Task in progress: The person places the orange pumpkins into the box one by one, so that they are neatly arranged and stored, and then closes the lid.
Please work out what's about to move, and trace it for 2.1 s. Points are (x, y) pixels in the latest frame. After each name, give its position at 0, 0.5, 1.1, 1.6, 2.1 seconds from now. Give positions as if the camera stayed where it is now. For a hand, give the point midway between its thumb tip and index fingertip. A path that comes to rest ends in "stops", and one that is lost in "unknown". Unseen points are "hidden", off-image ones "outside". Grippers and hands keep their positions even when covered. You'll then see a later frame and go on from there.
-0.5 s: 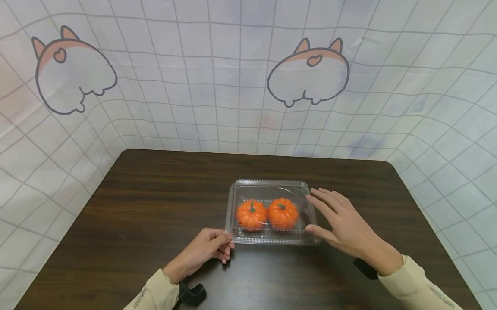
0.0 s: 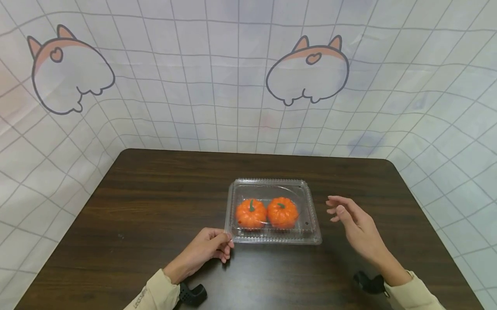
right hand: (328, 201) (319, 218) (309, 236) stops

